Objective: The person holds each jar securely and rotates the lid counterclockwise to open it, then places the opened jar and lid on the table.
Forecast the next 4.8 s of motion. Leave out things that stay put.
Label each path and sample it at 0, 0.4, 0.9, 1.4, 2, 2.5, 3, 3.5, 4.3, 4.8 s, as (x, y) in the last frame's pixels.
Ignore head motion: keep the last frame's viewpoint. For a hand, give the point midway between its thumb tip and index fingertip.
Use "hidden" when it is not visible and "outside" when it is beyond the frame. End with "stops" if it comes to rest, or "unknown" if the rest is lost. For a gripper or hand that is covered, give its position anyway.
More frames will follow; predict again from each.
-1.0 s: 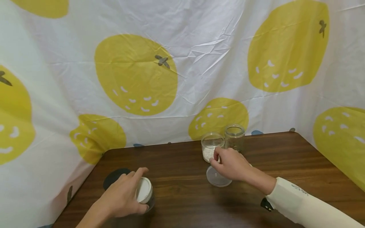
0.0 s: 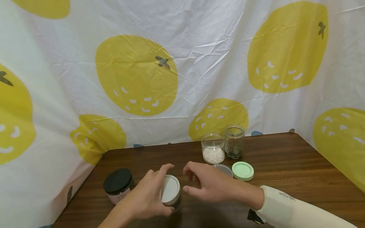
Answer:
glass jar of coffee beans: (174, 201) (179, 203) (181, 206) (183, 196) (181, 188) (183, 188) (181, 188) (182, 187) (187, 194) (195, 199)
white jar lid: (170, 189) (177, 190) (180, 192) (182, 184) (185, 172) (186, 172) (186, 170) (186, 171) (189, 178) (197, 183)
left hand: (173, 181) (177, 178) (180, 176) (180, 171) (183, 171) (189, 172) (188, 171) (189, 170) (194, 180) (200, 185)
right hand: (181, 177) (174, 181) (173, 184) (179, 178) (184, 168) (185, 167) (178, 164) (181, 167) (184, 175) (191, 180)

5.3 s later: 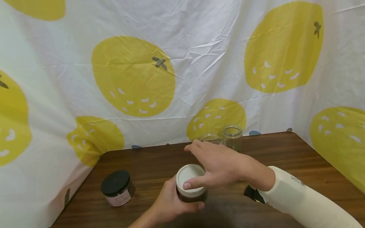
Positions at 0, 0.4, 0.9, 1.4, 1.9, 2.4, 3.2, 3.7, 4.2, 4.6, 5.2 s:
glass jar of coffee beans: (192, 196) (187, 193) (188, 193) (187, 192) (189, 193) (191, 193) (187, 192) (185, 192) (187, 192) (187, 190) (188, 183)
white jar lid: (191, 179) (187, 175) (188, 175) (189, 177) (190, 177) (192, 178) (187, 174) (188, 175) (190, 176) (189, 174) (189, 146)
right hand: (182, 164) (183, 170) (184, 172) (182, 168) (185, 170) (186, 170) (181, 170) (181, 168) (183, 170) (182, 167) (183, 140)

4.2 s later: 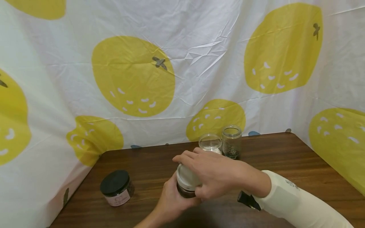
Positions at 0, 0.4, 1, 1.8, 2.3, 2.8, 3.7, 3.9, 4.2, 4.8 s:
glass jar of coffee beans: (186, 192) (187, 190) (187, 183) (189, 186) (189, 185) (189, 183) (188, 181) (188, 180) (188, 179) (186, 175)
white jar lid: (189, 176) (188, 174) (188, 146) (188, 162) hidden hidden hidden hidden hidden (192, 178)
left hand: (193, 176) (192, 176) (191, 178) (192, 180) (192, 179) (191, 178) (191, 177) (190, 175) (190, 175) (186, 168)
right hand: (182, 169) (182, 167) (183, 140) (180, 156) (180, 166) (181, 170) (187, 148) (190, 160) (194, 162) (191, 159)

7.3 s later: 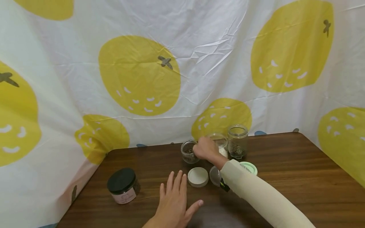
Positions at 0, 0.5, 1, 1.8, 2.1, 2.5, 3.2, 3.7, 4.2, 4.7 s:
right hand: (195, 146) (197, 149) (196, 148) (188, 151) (183, 153) (182, 158) (184, 163) (185, 161) stops

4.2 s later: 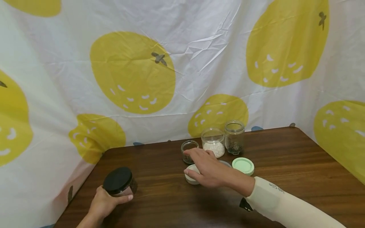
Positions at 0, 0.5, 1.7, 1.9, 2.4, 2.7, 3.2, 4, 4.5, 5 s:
jar with pink label: (123, 189) (124, 189) (131, 189) (135, 188) (145, 184) (160, 181) (173, 186) (176, 188) stops
black jar lid: (117, 180) (119, 178) (128, 176) (134, 175) (144, 171) (159, 169) (176, 172) (183, 174) stops
left hand: (127, 183) (126, 181) (133, 179) (138, 178) (149, 172) (162, 171) (179, 174) (187, 173) stops
right hand: (181, 158) (182, 158) (182, 161) (183, 162) (183, 160) (182, 155) (177, 157) (175, 169) stops

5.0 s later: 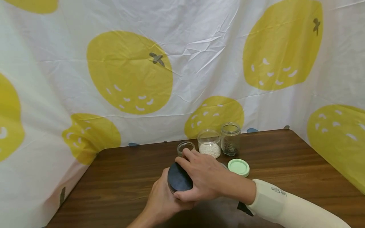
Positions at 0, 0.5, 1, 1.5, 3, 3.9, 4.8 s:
jar with pink label: (173, 190) (174, 191) (175, 192) (176, 199) hidden (175, 194) (180, 198)
black jar lid: (181, 177) (183, 179) (183, 180) (184, 186) (180, 175) (181, 181) (182, 187)
right hand: (172, 172) (173, 173) (174, 175) (174, 180) (175, 171) (172, 174) (175, 181)

